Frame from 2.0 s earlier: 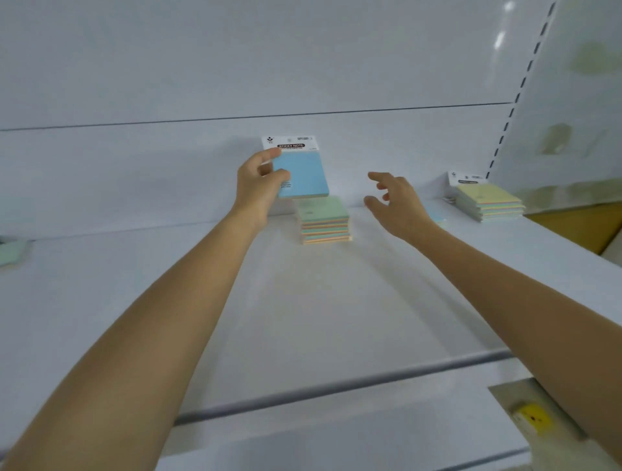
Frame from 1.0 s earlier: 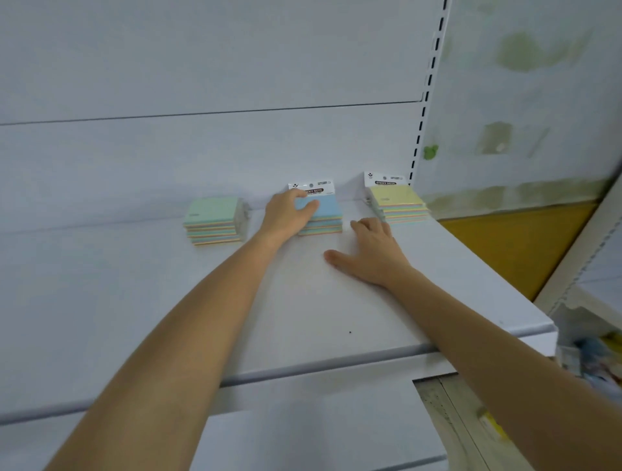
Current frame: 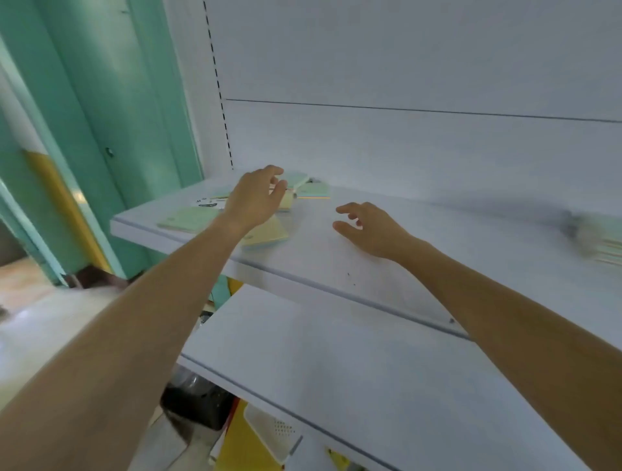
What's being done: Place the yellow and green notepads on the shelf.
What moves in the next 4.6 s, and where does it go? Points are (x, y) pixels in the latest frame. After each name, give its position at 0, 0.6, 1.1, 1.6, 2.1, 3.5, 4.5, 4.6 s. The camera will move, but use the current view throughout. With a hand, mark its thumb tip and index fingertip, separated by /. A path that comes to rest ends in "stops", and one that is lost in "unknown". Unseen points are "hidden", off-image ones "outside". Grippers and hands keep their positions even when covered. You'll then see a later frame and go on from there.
green sticky notepad: (314, 190) (309, 187) (330, 190) (328, 193) (340, 199) outside outside outside
yellow sticky notepad: (286, 200) (286, 200) (279, 198) (278, 198) (284, 178) outside outside outside
left hand: (281, 180)/(280, 171) (270, 196)/(268, 187) (278, 200)/(275, 179) (282, 201)/(280, 186) (281, 177)/(293, 162) outside outside outside
right hand: (334, 224)/(337, 211) (302, 187)/(321, 180) (325, 198)/(341, 173) (332, 195)/(342, 179) (350, 199)/(352, 187) outside outside outside

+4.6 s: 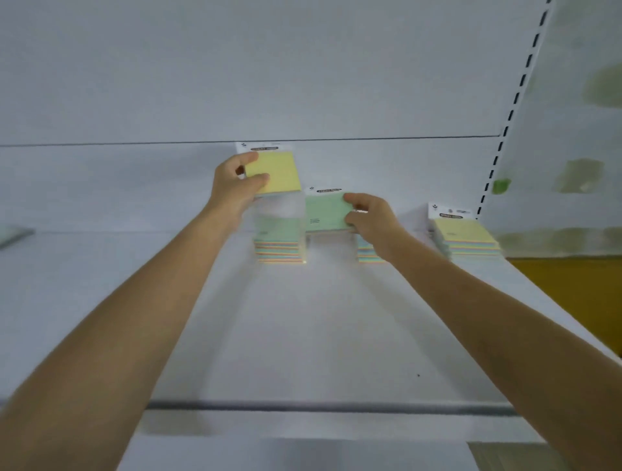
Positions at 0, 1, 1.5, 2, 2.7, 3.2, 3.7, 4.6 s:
green sticky notepad: (328, 210) (272, 222) stops
yellow sticky notepad: (272, 170) (454, 200) (472, 225) (461, 224) stops
green sticky notepad: outside outside outside outside outside outside outside (29, 240)
left hand: (267, 175)/(260, 154) (453, 203)/(437, 186) (468, 224)/(453, 215) (348, 191)/(342, 176) outside outside outside outside
right hand: (349, 219)/(343, 196) (452, 289)/(456, 272) (457, 288)/(460, 269) (335, 278)/(333, 253) outside outside outside/(10, 223) (37, 248)/(47, 222)

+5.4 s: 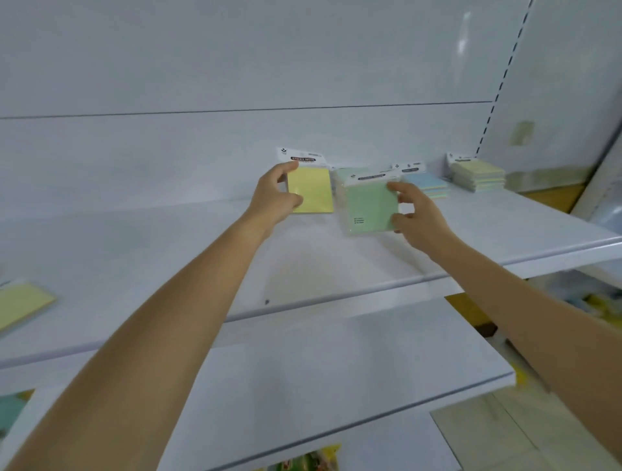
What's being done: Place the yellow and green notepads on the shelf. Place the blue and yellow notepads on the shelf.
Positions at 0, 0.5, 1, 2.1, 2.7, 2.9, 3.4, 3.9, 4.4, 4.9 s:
green sticky notepad: (371, 203) (368, 157) (352, 173) stops
yellow sticky notepad: (309, 186) (307, 161) (337, 146) (481, 163) (474, 162) stops
yellow sticky notepad: (19, 303) (19, 303) (19, 303) (19, 303) (19, 303) (19, 303) (19, 303) outside (29, 270) (73, 265)
left hand: (299, 200)/(298, 163) (297, 171)/(290, 142) (329, 157)/(320, 128) (482, 164)/(478, 159) (469, 152)/(459, 142) (426, 156)/(414, 142) (174, 213)/(162, 198) outside outside outside
right hand: (397, 217)/(387, 184) (389, 160)/(381, 146) (387, 163)/(377, 158) (494, 208)/(486, 202) (491, 207)/(484, 190) (448, 193)/(439, 176) (215, 270)/(209, 247) outside (20, 271)/(27, 244) (87, 257)/(76, 242)

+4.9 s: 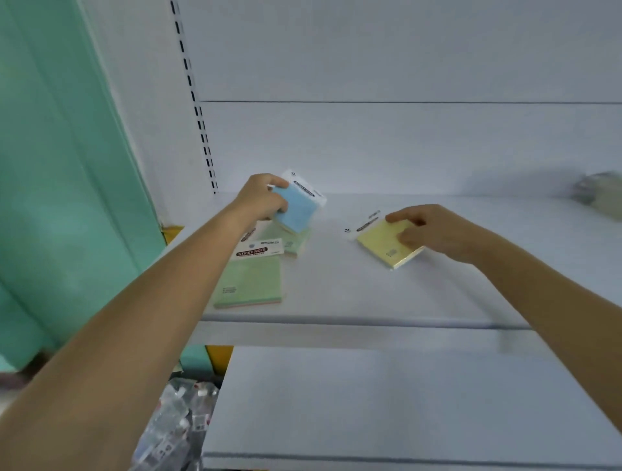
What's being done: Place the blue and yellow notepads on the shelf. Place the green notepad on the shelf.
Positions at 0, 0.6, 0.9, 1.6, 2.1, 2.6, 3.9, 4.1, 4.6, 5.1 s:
blue sticky notepad: (296, 205) (408, 203) (556, 202) outside outside outside stops
yellow sticky notepad: (388, 240) (524, 237) outside outside outside outside outside stops
green sticky notepad: (250, 278) (250, 278) (250, 278) (250, 278) (250, 278) (250, 278) (250, 278) (250, 278) (250, 278) (244, 234)
green sticky notepad: (288, 239) (288, 239) (288, 239) (288, 239) (288, 239) (288, 239) (288, 239) (288, 239) (288, 239) (292, 219)
left hand: (284, 206)/(288, 185) (401, 204)/(398, 179) (552, 205)/(539, 176) outside outside outside outside (614, 245)/(571, 231) (290, 266)/(263, 254) (245, 235)/(222, 233)
right hand: (400, 235)/(381, 219) (556, 240)/(535, 212) outside outside outside outside outside (606, 223)/(574, 197) (340, 240)/(319, 223) (292, 223)/(285, 205)

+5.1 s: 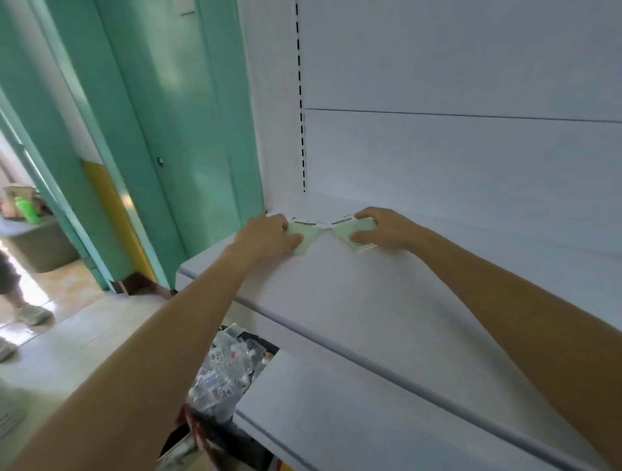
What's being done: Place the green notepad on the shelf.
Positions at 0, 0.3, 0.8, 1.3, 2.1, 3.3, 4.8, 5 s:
green sticky notepad: (302, 235) (326, 224) (411, 222) outside outside outside outside outside
green sticky notepad: (354, 232) (387, 227) (503, 255) outside outside hidden hidden hidden
left hand: (300, 236)/(285, 229) (312, 217)/(320, 205) (389, 225)/(400, 202) outside outside outside outside outside
right hand: (349, 235)/(353, 216) (395, 228)/(392, 210) (534, 278)/(528, 238) outside outside outside outside outside

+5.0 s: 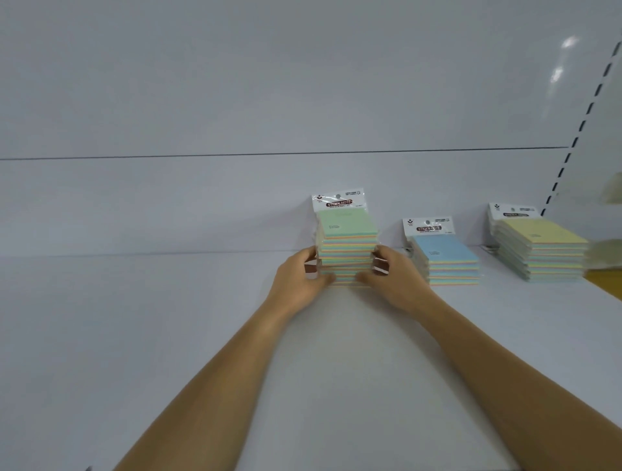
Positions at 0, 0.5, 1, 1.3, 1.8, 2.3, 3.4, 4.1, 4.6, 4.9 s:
left hand: (335, 272)/(331, 247) (334, 266)/(319, 243) (330, 254)/(319, 238) (329, 248)/(317, 231) (325, 235)/(322, 221) (336, 278)/(320, 250) (328, 260)/(322, 249) (380, 232)/(381, 213) (433, 276)/(420, 256) (432, 277)/(420, 257)
right hand: (358, 276)/(356, 252) (361, 263)/(362, 239) (367, 254)/(366, 238) (369, 249)/(371, 228) (375, 239)/(377, 219) (359, 276)/(363, 256) (366, 262)/(367, 246) (470, 210)/(459, 191) (469, 271)/(465, 244) (473, 275)/(464, 245)

